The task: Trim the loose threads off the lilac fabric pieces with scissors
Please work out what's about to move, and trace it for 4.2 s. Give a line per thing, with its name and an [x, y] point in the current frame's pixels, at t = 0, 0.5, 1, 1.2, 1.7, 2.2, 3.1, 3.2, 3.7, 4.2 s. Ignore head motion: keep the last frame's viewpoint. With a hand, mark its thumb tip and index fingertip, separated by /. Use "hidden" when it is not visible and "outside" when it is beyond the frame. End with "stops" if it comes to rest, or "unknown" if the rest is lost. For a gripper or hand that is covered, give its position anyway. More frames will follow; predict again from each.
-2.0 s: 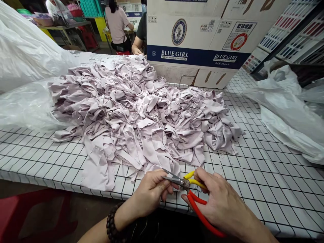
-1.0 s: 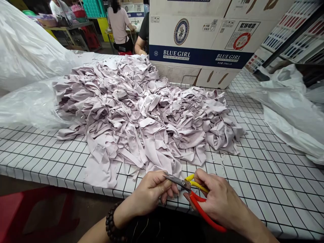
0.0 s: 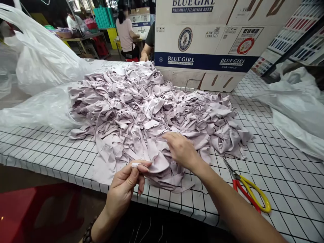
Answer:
red and yellow scissors: [245, 189] [245, 189] [245, 189] [245, 189] [245, 189] [245, 189] [253, 198] [231, 194] [195, 180] [196, 184]
lilac fabric piece: [161, 165] [161, 153] [154, 153] [153, 152] [151, 153] [154, 152] [153, 154] stops
left hand: [139, 167]/[146, 172] [131, 136]/[137, 140] [169, 162]/[180, 168] [166, 162]/[173, 165] [160, 166]/[165, 179] [162, 160]/[164, 177] [173, 163]/[180, 170] [174, 165]/[181, 173] [173, 171]/[173, 185] [173, 175]/[176, 189]
right hand: [170, 143]/[161, 140] [192, 142]/[196, 145] [172, 176]/[164, 170] [178, 169]/[169, 166] [164, 158]/[157, 151] [183, 166]/[177, 165] [240, 205]/[242, 198] [216, 199]/[219, 188] [191, 191]/[196, 177] [194, 191]/[199, 183]

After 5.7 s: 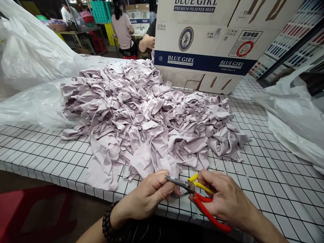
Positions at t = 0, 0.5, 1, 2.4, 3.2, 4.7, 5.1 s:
red and yellow scissors: [198, 194] [243, 186] stops
lilac fabric piece: hidden hidden hidden [154, 137] [157, 143] [147, 156] [147, 155]
left hand: [173, 183]/[180, 198] [172, 179]/[184, 178] [156, 166]/[157, 162] [130, 171]/[139, 174] [154, 150]/[166, 161] [150, 173]/[156, 187] [147, 172]/[154, 184]
right hand: [195, 193]/[211, 194] [243, 185]/[251, 190] [165, 171]/[160, 171] [155, 134]/[157, 133] [159, 155]/[164, 158] [157, 168]/[146, 160] [147, 171]/[140, 166]

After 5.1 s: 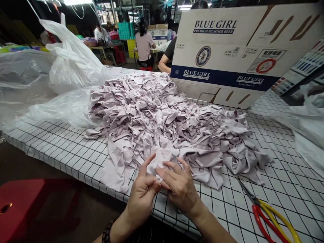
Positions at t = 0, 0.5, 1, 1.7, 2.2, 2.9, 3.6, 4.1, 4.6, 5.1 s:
red and yellow scissors: [263, 212] [265, 214] [276, 238] [199, 198] [199, 196] [197, 196] [198, 201] [199, 205] [199, 205] [199, 200]
left hand: [161, 179]/[166, 192] [178, 183]/[179, 198] [182, 181]/[186, 190] [178, 183]/[179, 199] [183, 185]/[184, 198] [182, 185]/[182, 199] [178, 190]/[182, 203] [165, 192]/[176, 202] [168, 195]/[179, 204] [169, 193]/[177, 207]
right hand: [159, 177]/[153, 171] [270, 224]/[273, 221] outside [190, 217]/[196, 193] [190, 215]/[198, 197] [189, 215]/[198, 198] [190, 218]/[197, 196] [196, 214]/[202, 195] [198, 214]/[204, 195] [197, 210]/[202, 196]

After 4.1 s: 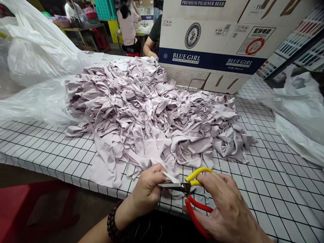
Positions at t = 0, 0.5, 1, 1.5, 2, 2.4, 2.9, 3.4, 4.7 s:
red and yellow scissors: [192, 196] [191, 195] [191, 191] [192, 194] [193, 196] [237, 181] [255, 194] stops
lilac fabric piece: [155, 154] [155, 154] [155, 154] [156, 155] [155, 156] [155, 155] [150, 165] [155, 178] [154, 154]
left hand: [158, 183]/[169, 192] [160, 186]/[172, 194] [162, 184]/[171, 197] [175, 182]/[179, 197] [174, 182]/[178, 202] [168, 173]/[174, 185] [123, 181]/[136, 184] [104, 166]/[120, 169] [176, 171]/[183, 174]
right hand: [189, 200]/[194, 182] [191, 200]/[196, 182] [190, 196]/[194, 183] [187, 198]/[201, 199] [187, 195]/[202, 201] [234, 181]/[242, 189] [167, 178]/[158, 169] [187, 174]/[181, 166] [178, 193]/[169, 194]

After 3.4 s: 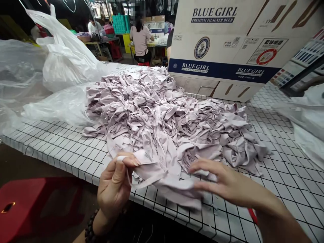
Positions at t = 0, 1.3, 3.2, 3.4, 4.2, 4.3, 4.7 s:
red and yellow scissors: [253, 215] [253, 215] [253, 203] [265, 218] [209, 198] stops
lilac fabric piece: [163, 179] [163, 156] [164, 160] [161, 161] [159, 161] stops
left hand: [121, 162]/[133, 166] [184, 174]/[190, 179] [194, 176]/[195, 189] [190, 173]/[194, 183] [186, 183]/[185, 198] [186, 184]/[186, 199] [189, 185]/[192, 199]
right hand: [194, 178]/[188, 170] [185, 195]/[177, 195] [256, 213]/[261, 212] [262, 222]/[264, 217] [199, 207]/[210, 194] [198, 206]/[210, 194] [200, 206]/[215, 199]

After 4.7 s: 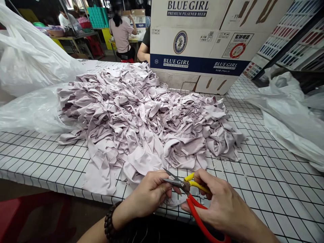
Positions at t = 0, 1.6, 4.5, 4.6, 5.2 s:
red and yellow scissors: [192, 195] [250, 185] stops
lilac fabric piece: [143, 163] [146, 164] [85, 9] [78, 22] hidden
left hand: [174, 182]/[178, 196] [176, 177]/[184, 168] unknown

